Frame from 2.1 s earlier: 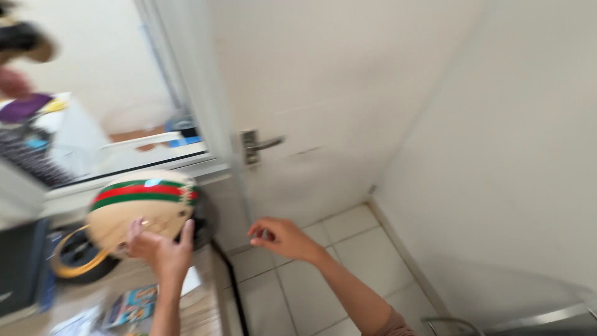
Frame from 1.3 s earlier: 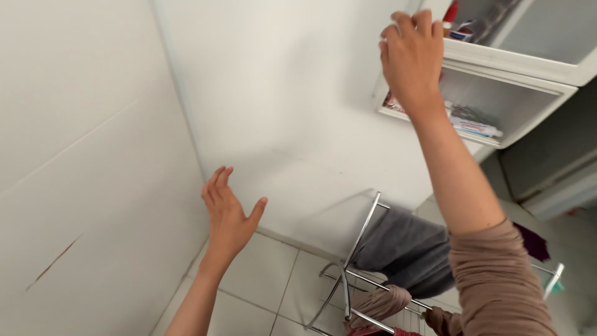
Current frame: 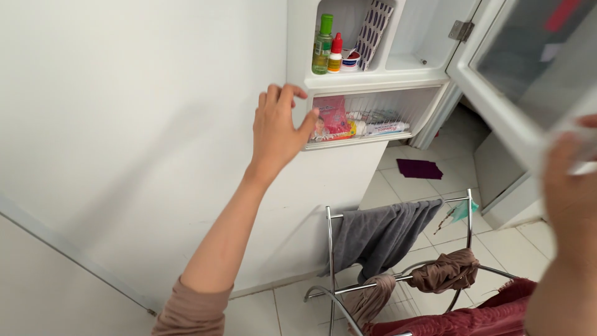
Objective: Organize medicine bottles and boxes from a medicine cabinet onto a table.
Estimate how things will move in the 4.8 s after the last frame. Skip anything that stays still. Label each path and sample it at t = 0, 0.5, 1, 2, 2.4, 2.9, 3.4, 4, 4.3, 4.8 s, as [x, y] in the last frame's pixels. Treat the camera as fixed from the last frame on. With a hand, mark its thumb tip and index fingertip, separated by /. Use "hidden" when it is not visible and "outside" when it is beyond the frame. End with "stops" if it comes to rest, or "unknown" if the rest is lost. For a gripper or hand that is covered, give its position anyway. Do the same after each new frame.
white cabinet door with clear pane: [536, 65] [555, 55] [581, 42] stops
small green oil bottle with green cap: [323, 45] [335, 35] [336, 21] hidden hidden hidden hidden [296, 110] stops
dropper bottle with red cap: [336, 53] [336, 53] [336, 53] [336, 53] [340, 49] [342, 44] [330, 42] [314, 70] [314, 62] [305, 69]
slim yellow bottle with white cap: hidden hidden hidden hidden hidden [331, 30] [331, 30] [318, 52] [321, 48] [337, 57]
larger yellow bottle with white cap: hidden hidden hidden [341, 32] [341, 32] [341, 32] [341, 32] [328, 54] [333, 52] [355, 53]
left hand: [315, 113]/[302, 97] [327, 51]/[328, 25] [316, 34]/[322, 8] [329, 23]/[324, 12] [335, 54]/[319, 41] [342, 62]/[330, 53] [331, 59]/[314, 52] [315, 87]/[296, 80] [319, 78]/[301, 73] [322, 64]/[312, 75]

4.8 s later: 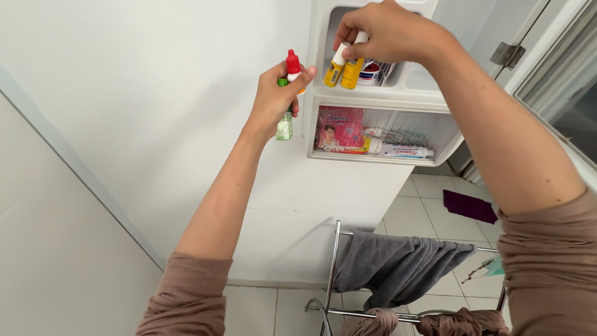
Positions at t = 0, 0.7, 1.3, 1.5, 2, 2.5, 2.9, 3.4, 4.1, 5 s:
small green oil bottle with green cap: [284, 112] [296, 124] [301, 137] [301, 137] [293, 142] [287, 145] [284, 146] stops
dropper bottle with red cap: [295, 71] [317, 87] [334, 103] [334, 104] [324, 111] [319, 115] [316, 116] [318, 116] [321, 119] [316, 121]
slim yellow bottle with white cap: [336, 65] [333, 93] [349, 116] [350, 117] [340, 123] [333, 126] [328, 129] [331, 127] [335, 132] [330, 132]
larger yellow bottle with white cap: [354, 63] [352, 78] [335, 75] [334, 80] [320, 89] [313, 93] [309, 96] [313, 95] [317, 98] [313, 100]
red, white and blue medical tape roll: [370, 73] [370, 73] [370, 73] [370, 73] [370, 73] [356, 67] [351, 68] [387, 48] [444, 64] hidden
bunch of blue-patterned adhesive bandage strips: [387, 72] [387, 72] [387, 72] [387, 72] [387, 72] [387, 72] [387, 72] [387, 72] [399, 45] [404, 42]
left hand: [315, 70]/[309, 80] [335, 101]/[329, 85] [346, 118]/[347, 95] [346, 118]/[342, 108] [339, 126]/[329, 114] [333, 129]/[325, 115] [330, 131]/[322, 117] [332, 131]/[323, 117] [336, 134]/[328, 118] [331, 136]/[322, 120]
right hand: [343, 57]/[340, 45] [342, 78]/[328, 53] [328, 82]/[330, 62] [328, 87]/[327, 69] [354, 65]/[350, 50] [344, 77]/[357, 58] [346, 76]/[349, 57] [384, 53]/[390, 53] [416, 79]/[398, 58] [408, 63]/[400, 57]

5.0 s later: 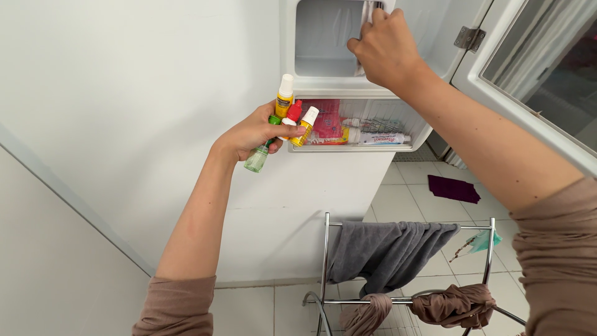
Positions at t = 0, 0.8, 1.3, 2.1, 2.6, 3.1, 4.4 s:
small green oil bottle with green cap: [262, 147] [259, 152] [257, 154] [256, 153] [261, 151] [263, 156] [255, 166]
dropper bottle with red cap: [291, 117] [288, 121] [286, 122] [285, 125] [290, 124] [290, 126] [281, 133]
slim yellow bottle with white cap: [304, 127] [301, 130] [298, 133] [297, 133] [303, 132] [302, 136] [294, 143]
larger yellow bottle with white cap: [285, 96] [281, 102] [278, 103] [277, 104] [283, 104] [282, 108] [272, 116]
red, white and blue medical tape roll: hidden hidden hidden hidden [360, 55] [385, 32] hidden
bunch of blue-patterned adhesive bandage strips: [368, 33] [362, 32] [365, 36] [369, 27] [360, 37] [367, 45] [345, 53]
left hand: [306, 130]/[297, 116] [302, 135]/[294, 121] [299, 137]/[291, 123] [298, 137]/[291, 123] [303, 136]/[297, 121] [304, 139]/[295, 127] [296, 145]/[288, 132]
right hand: [376, 54]/[368, 49] [363, 56]/[365, 51] [377, 64]/[375, 60] [373, 65]/[370, 59] [363, 58]/[362, 49] [371, 50]/[371, 35] [363, 46]/[369, 45]

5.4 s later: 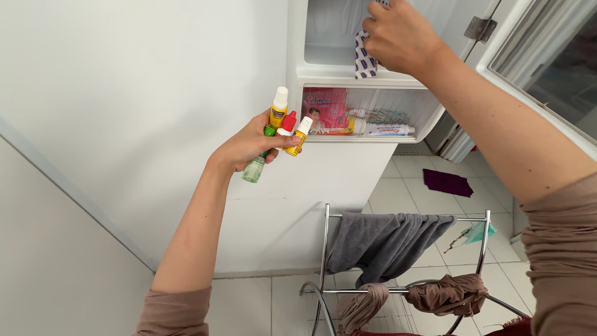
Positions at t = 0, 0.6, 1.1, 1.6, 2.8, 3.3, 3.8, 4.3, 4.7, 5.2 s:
small green oil bottle with green cap: [258, 158] [256, 158] [257, 159] [256, 160] [256, 158] [255, 159] [250, 162] [244, 171] [231, 207] [117, 320]
dropper bottle with red cap: [286, 126] [285, 126] [285, 128] [284, 128] [284, 125] [283, 126] [277, 129] [268, 137] [254, 167] [134, 258]
slim yellow bottle with white cap: [298, 136] [297, 136] [297, 138] [297, 138] [297, 135] [296, 136] [290, 139] [282, 146] [270, 174] [160, 256]
larger yellow bottle with white cap: [278, 107] [277, 107] [277, 109] [276, 110] [275, 106] [275, 107] [268, 111] [257, 119] [242, 150] [104, 246]
bunch of blue-patterned adhesive bandage strips: [365, 54] [370, 55] [360, 51] [363, 52] [356, 51] [354, 49] [352, 54] [350, 58] [332, 72] [248, 144]
left hand: [301, 140]/[294, 126] [300, 140]/[291, 126] [300, 141]/[291, 127] [299, 142]/[289, 128] [299, 139]/[290, 124] [298, 141]/[289, 126] [292, 143]/[283, 129] [284, 149]/[275, 136] [271, 177]/[262, 164] [163, 263]/[149, 241]
right hand: [381, 46]/[389, 46] [388, 39]/[392, 40] [380, 39]/[384, 36] [378, 36]/[381, 36] [371, 40]/[378, 41] [368, 37]/[371, 34] [367, 38]/[375, 40] [367, 50]/[375, 52] [357, 62]/[361, 69] [266, 129]/[260, 129]

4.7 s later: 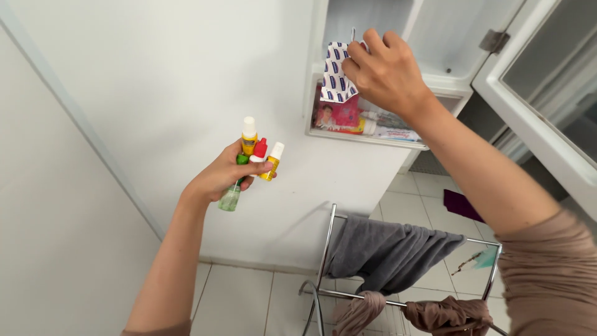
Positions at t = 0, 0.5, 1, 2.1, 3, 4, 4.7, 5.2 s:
small green oil bottle with green cap: [233, 187] [120, 269] outside outside hidden outside outside outside
dropper bottle with red cap: [258, 153] [128, 229] outside hidden hidden hidden hidden hidden
slim yellow bottle with white cap: [272, 161] [158, 226] outside hidden hidden hidden outside outside
larger yellow bottle with white cap: [249, 136] [103, 214] outside hidden hidden hidden hidden outside
red, white and blue medical tape roll: hidden [276, 97] [149, 203] hidden hidden hidden hidden hidden
bunch of blue-patterned adhesive bandage strips: [339, 73] [253, 127] [81, 276] hidden hidden hidden hidden hidden
left hand: [272, 163]/[266, 153] [165, 225]/[157, 206] outside unknown
right hand: [363, 65]/[366, 72] [271, 116]/[266, 115] [119, 238]/[97, 253] outside outside outside outside outside

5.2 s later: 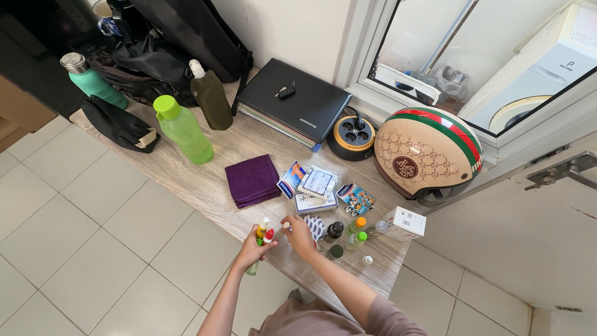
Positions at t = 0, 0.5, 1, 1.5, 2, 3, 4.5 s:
small green oil bottle with green cap: [255, 259] [254, 260] [256, 251] [255, 240] [254, 229] [263, 240] hidden
dropper bottle with red cap: [269, 236] [270, 239] [267, 228] [271, 227] [277, 226] [277, 226] hidden
larger yellow bottle with white cap: [263, 228] [265, 230] [286, 214] [287, 219] [285, 216] [285, 216] hidden
left hand: [277, 240]/[266, 232] [279, 243]/[269, 233] [274, 230]/[264, 227] [277, 229]/[274, 220] [271, 230]/[253, 210] [268, 245]/[256, 225] outside
right hand: [282, 229]/[283, 222] [273, 229]/[272, 210] [284, 217]/[282, 211] [291, 218]/[283, 205] [294, 226]/[287, 212] [290, 232]/[285, 217] outside

